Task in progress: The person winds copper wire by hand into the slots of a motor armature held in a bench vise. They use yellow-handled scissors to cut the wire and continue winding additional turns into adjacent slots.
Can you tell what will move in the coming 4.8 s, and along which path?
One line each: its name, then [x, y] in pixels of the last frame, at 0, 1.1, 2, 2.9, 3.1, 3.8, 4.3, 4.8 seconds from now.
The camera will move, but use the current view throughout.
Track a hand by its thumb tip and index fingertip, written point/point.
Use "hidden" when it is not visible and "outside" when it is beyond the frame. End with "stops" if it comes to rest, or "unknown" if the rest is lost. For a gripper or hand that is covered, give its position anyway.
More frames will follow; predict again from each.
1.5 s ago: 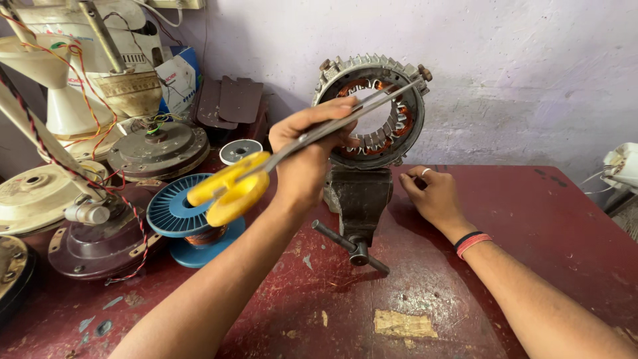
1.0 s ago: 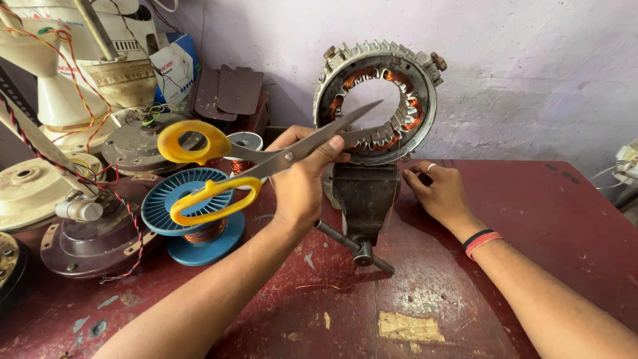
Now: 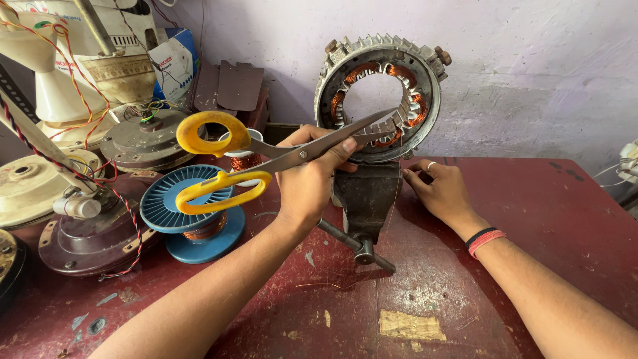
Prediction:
yellow-handled scissors: [285, 160] [284, 163] [277, 167] hidden hidden hidden [458, 155] [422, 180]
left hand: [349, 138]/[346, 142] [349, 142]/[345, 144] [348, 139]/[343, 144] [467, 76]/[431, 139] [445, 86]/[424, 132] [352, 32]/[363, 46] [277, 88]/[314, 83] [310, 85]/[366, 104]
right hand: [406, 172]/[410, 171] [407, 172]/[410, 170] [408, 170]/[410, 167] [454, 143]/[455, 152] [488, 110]/[479, 128] [481, 126]/[472, 126] [454, 164]/[464, 168] [425, 187]/[440, 185]

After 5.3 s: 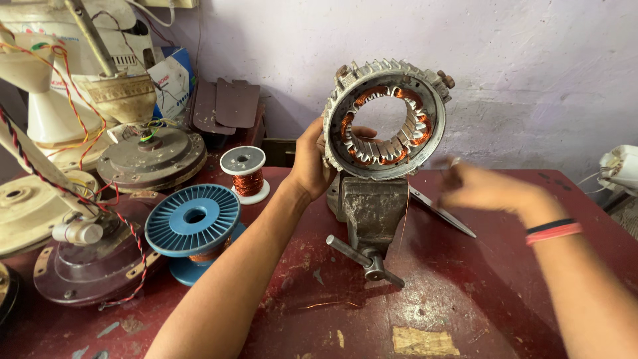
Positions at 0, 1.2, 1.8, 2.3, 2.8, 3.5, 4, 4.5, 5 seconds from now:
motor stator with copper windings: [385, 121] [385, 124] [392, 125] [388, 126] [389, 126] [390, 127] [410, 130] stops
left hand: [325, 112]/[368, 127] [317, 104]/[368, 131] [323, 111]/[363, 126] [326, 112]/[364, 130] [327, 112]/[367, 135] [328, 115]/[364, 134] [358, 119]/[363, 123] [402, 163]/[400, 173] [395, 152]/[396, 175]
right hand: [432, 203]/[430, 166] [396, 163]/[402, 122] [401, 152]/[416, 107] [405, 154]/[412, 118] [409, 155]/[409, 129] [399, 160]/[404, 123] [399, 167]/[399, 139] [403, 167]/[406, 130] [403, 165]/[406, 131]

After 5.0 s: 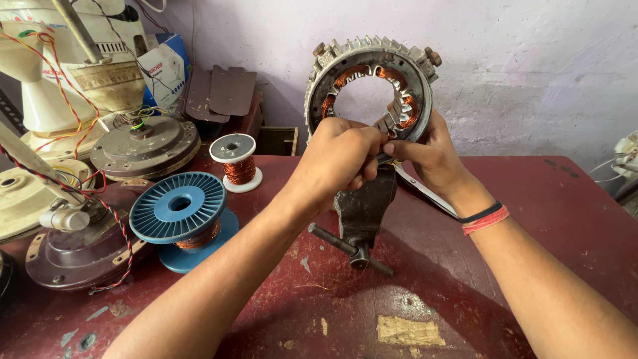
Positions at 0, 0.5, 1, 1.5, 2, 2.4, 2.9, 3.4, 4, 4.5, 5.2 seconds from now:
left hand: [375, 134]/[377, 158] [368, 131]/[372, 134] [373, 159]/[368, 147] [384, 142]/[377, 139] [377, 138]/[378, 135] [381, 135]/[382, 136] [365, 133]/[365, 135] [366, 155]/[371, 147] [360, 169]/[372, 158] [355, 177]/[374, 158] [351, 208]/[369, 149]
right hand: [387, 148]/[390, 112] [387, 149]/[388, 115] [390, 148]/[388, 114] [392, 142]/[393, 111] [393, 143]/[391, 117] [391, 144]/[390, 116] [391, 145]/[389, 115] [384, 131]/[385, 119] [388, 142]/[387, 115] stops

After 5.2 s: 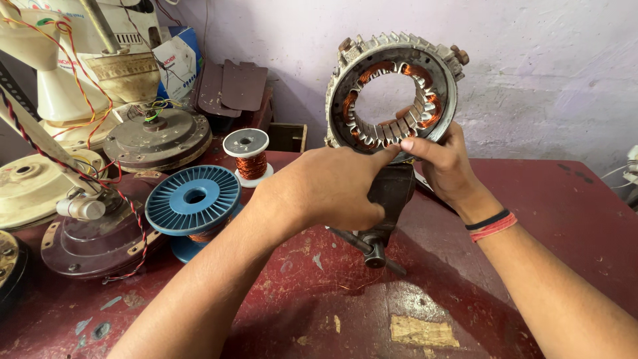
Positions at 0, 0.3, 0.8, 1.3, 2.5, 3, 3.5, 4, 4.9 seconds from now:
thin copper wire strand: hidden hidden hidden hidden hidden hidden hidden [427, 191] [424, 232]
left hand: [369, 209]/[387, 150] [365, 217]/[389, 139] [363, 210]/[385, 144] [361, 210]/[387, 142] [361, 217]/[390, 144] [363, 217]/[393, 143] [373, 215]/[399, 139] [377, 184]/[420, 140] [370, 183]/[412, 158]
right hand: [407, 142]/[398, 120] [407, 139]/[397, 123] [412, 144]/[400, 131] [409, 144]/[397, 127] [413, 142]/[402, 136] [416, 144]/[403, 137] [428, 160]/[411, 146] [394, 214]/[437, 208] [414, 225]/[429, 226]

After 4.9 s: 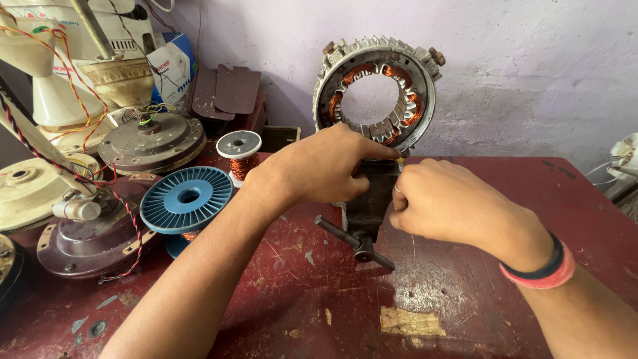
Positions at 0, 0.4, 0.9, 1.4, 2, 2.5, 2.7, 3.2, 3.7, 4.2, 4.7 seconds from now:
thin copper wire strand: [409, 224] [407, 180] [394, 154] [389, 159] [377, 150] [374, 149] [375, 149] [382, 149] [376, 138] [378, 160] [381, 153]
left hand: [355, 179]/[395, 154] [358, 181]/[392, 151] [383, 142]/[377, 139] [376, 146]/[363, 121] [345, 146]/[364, 131] [344, 151]/[371, 139] [349, 150]/[368, 138] [372, 147]/[364, 144] [360, 145]/[374, 132] [364, 150]/[368, 131] [375, 145]/[368, 132]
right hand: [398, 218]/[413, 219] [409, 173]/[398, 166] [404, 140]/[404, 139] [404, 158]/[397, 145] [397, 153]/[392, 129] [389, 155]/[381, 124] [388, 154]/[384, 125] [398, 156]/[392, 145] [393, 143]/[388, 132] [381, 174]/[406, 178] [393, 154]/[405, 165]

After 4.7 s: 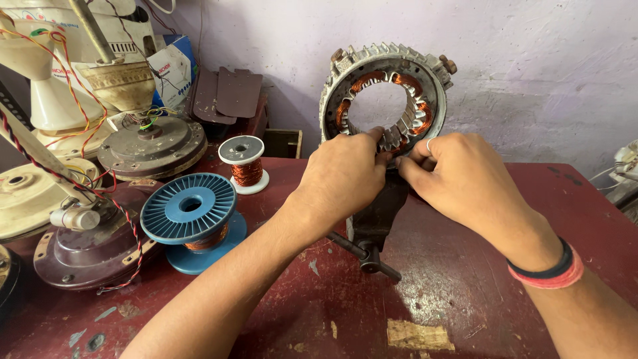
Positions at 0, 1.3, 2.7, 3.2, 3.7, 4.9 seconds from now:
thin copper wire strand: [392, 163] [391, 148] [397, 154] [404, 161] [406, 164] hidden
left hand: [386, 155]/[377, 141] [390, 148]/[364, 145] [397, 156]/[375, 178] [394, 188]/[388, 196] [397, 198]/[391, 201] [419, 225]/[386, 218]
right hand: [404, 164]/[416, 176] [383, 118]/[386, 124] [431, 88]/[399, 114] [433, 83]/[392, 116] [438, 82]/[395, 120] [388, 152]/[395, 111]

